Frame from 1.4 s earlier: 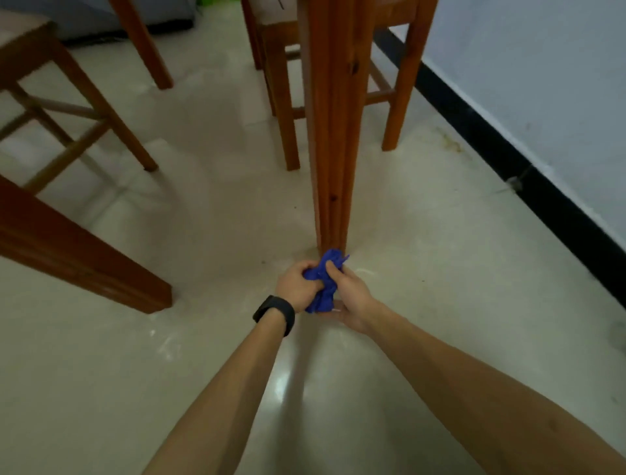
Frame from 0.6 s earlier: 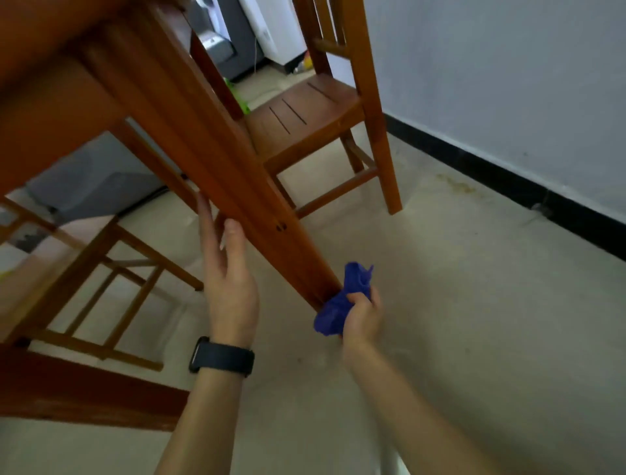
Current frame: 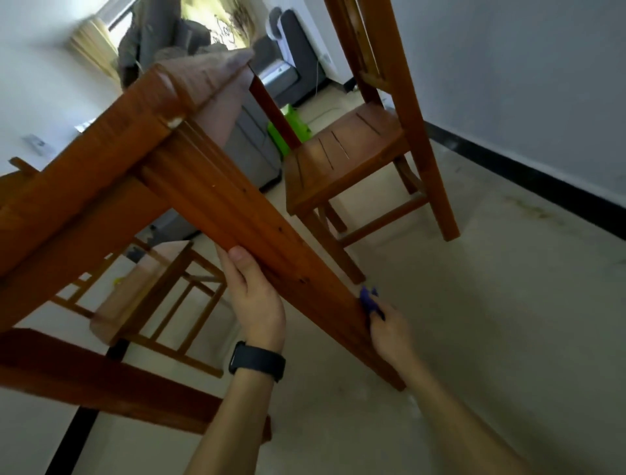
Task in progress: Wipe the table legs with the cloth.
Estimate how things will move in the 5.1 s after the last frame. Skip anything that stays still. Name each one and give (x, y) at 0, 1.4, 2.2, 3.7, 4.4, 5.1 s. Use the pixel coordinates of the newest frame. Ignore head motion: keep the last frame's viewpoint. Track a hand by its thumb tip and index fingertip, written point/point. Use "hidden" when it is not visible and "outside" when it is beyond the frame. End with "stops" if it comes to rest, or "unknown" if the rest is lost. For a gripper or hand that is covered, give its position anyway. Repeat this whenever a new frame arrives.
blue cloth: (370, 302) (375, 311) (399, 330) (295, 453) (119, 421) outside
left hand: (234, 247)/(209, 224) (249, 256)/(220, 230) (294, 292)/(254, 279) (280, 438)/(280, 423) (93, 453)/(82, 426) (32, 449)/(63, 410)
right hand: (369, 305)/(361, 293) (383, 325)/(373, 306) (405, 344)/(403, 325) (292, 444)/(289, 441) (133, 430)/(98, 403) (23, 421)/outside

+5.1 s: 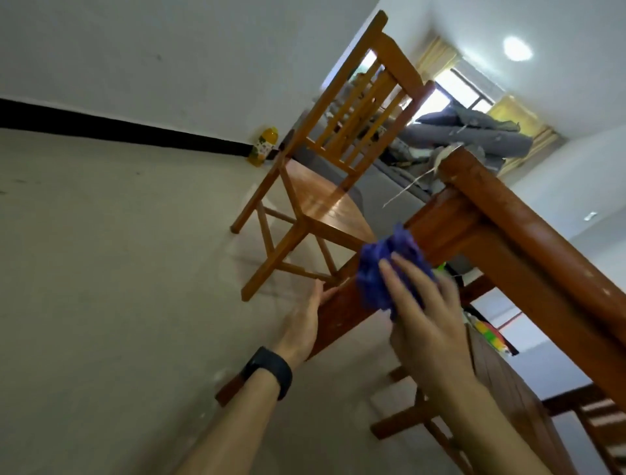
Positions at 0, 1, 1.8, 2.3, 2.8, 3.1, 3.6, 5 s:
blue cloth: (391, 271) (369, 296) (258, 417) (339, 309) (314, 321) (288, 332) (236, 379) (266, 431)
left hand: (321, 280)/(343, 283) (323, 294)/(323, 292) (267, 409)/(263, 390) (339, 326)/(339, 296) (309, 344)/(323, 316) (282, 352)/(295, 322) (232, 393)/(231, 361) (262, 432)/(283, 409)
right hand: (394, 306)/(392, 264) (358, 324)/(365, 298) (261, 423)/(257, 405) (349, 323)/(355, 303) (334, 334)/(331, 316) (331, 337)/(341, 318) (324, 341)/(344, 322) (274, 419)/(270, 408)

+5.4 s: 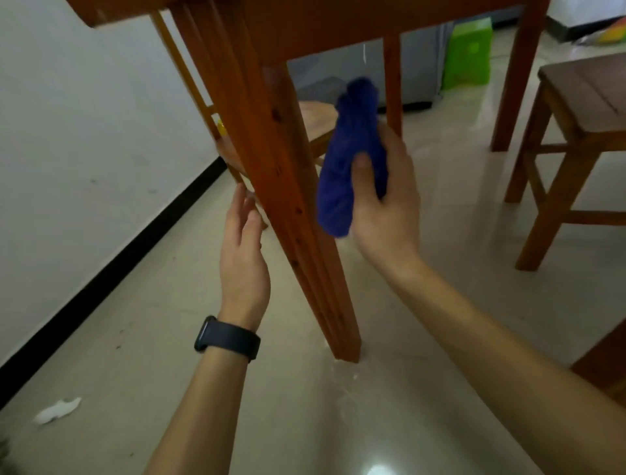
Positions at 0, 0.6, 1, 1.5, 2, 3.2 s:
blue cloth: (350, 157) (329, 160) (349, 252) (360, 279) (357, 331) (251, 296)
left hand: (249, 203)/(235, 179) (244, 171)/(236, 143) (244, 167)/(233, 140) (296, 256)/(279, 230) (312, 286)/(298, 265) (241, 280)/(234, 256)
right hand: (361, 148)/(374, 117) (330, 158)/(344, 122) (347, 247)/(346, 223) (359, 279)/(358, 263) (358, 328)/(355, 329) (292, 285)/(281, 281)

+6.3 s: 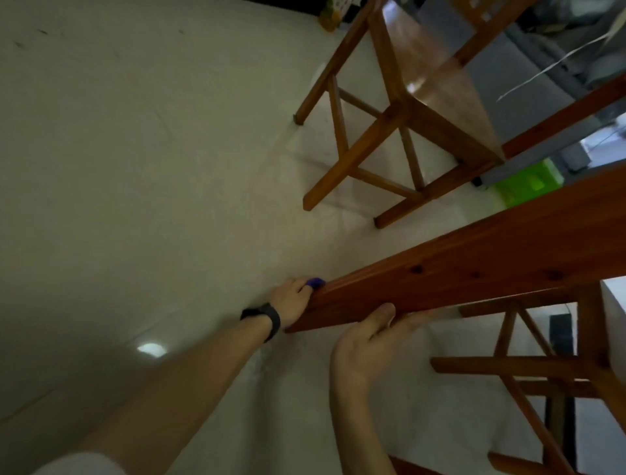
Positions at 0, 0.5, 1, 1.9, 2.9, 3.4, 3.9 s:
blue cloth: (314, 284) (258, 318) (292, 368) (290, 381) hidden hidden hidden
left hand: (310, 282)/(321, 282) (261, 300)/(258, 305) (328, 323)/(320, 339) (401, 326)/(398, 267) unknown

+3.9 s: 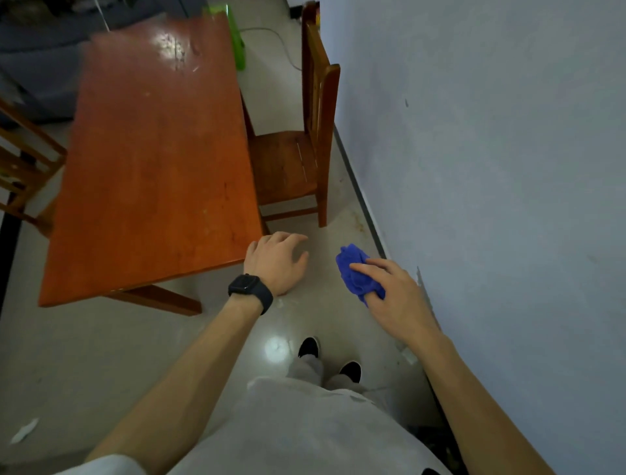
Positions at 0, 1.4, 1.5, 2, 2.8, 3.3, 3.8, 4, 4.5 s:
blue cloth: (358, 272) (389, 111) (384, 107) (364, 65) (326, 35) (306, 52) (280, 39) (258, 30) outside
wooden slat-back chair: (291, 165) (291, 165) (291, 165) (291, 165) (288, 155) (273, 148) (286, 133) stops
left hand: (307, 250)/(305, 233) (338, 127)/(334, 124) (335, 128)/(331, 124) (311, 94)/(307, 94) (329, 33)/(310, 44) (305, 48)/(284, 39) (248, 23)/(244, 30) (234, 21)/(231, 27) outside
right hand: (368, 289)/(354, 264) (399, 117)/(386, 102) (393, 113)/(381, 100) (367, 64)/(358, 53) (327, 33)/(317, 28) (301, 46)/(291, 38) (285, 33)/(271, 39) (262, 25)/(249, 32) outside

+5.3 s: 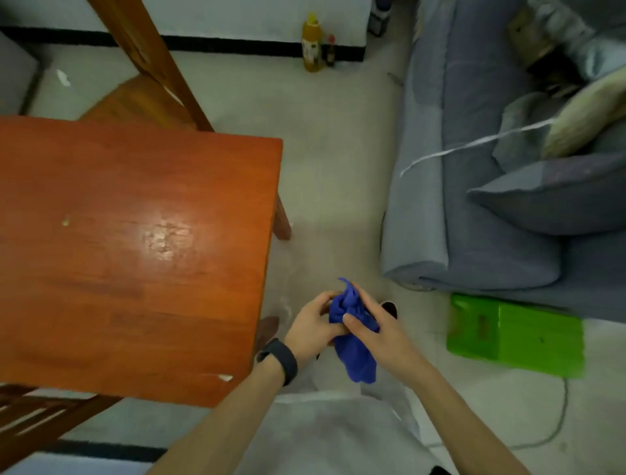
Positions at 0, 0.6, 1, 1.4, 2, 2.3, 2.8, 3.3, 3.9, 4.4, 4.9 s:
blue cloth: (353, 331) (352, 222) (298, 176) (285, 208) (272, 181) (283, 181) (285, 209) (300, 218) (295, 214) (280, 173) (272, 183)
left hand: (354, 327)/(351, 301) (310, 223)/(300, 219) (268, 205)/(259, 202) (258, 202)/(257, 193) (263, 207)/(263, 197) (267, 205)/(269, 196) (273, 205)/(263, 197) (277, 204)/(259, 202) (274, 208)/(258, 208) (276, 204)/(257, 206) (279, 196)/(258, 197)
right hand: (344, 316)/(346, 286) (343, 216)/(341, 203) (297, 181)/(301, 163) (287, 218)/(282, 204) (276, 189)/(268, 180) (289, 186)/(280, 178) (291, 211)/(281, 205) (303, 222)/(299, 213) (293, 214)/(296, 202) (279, 167)/(274, 164) (270, 176)/(263, 180)

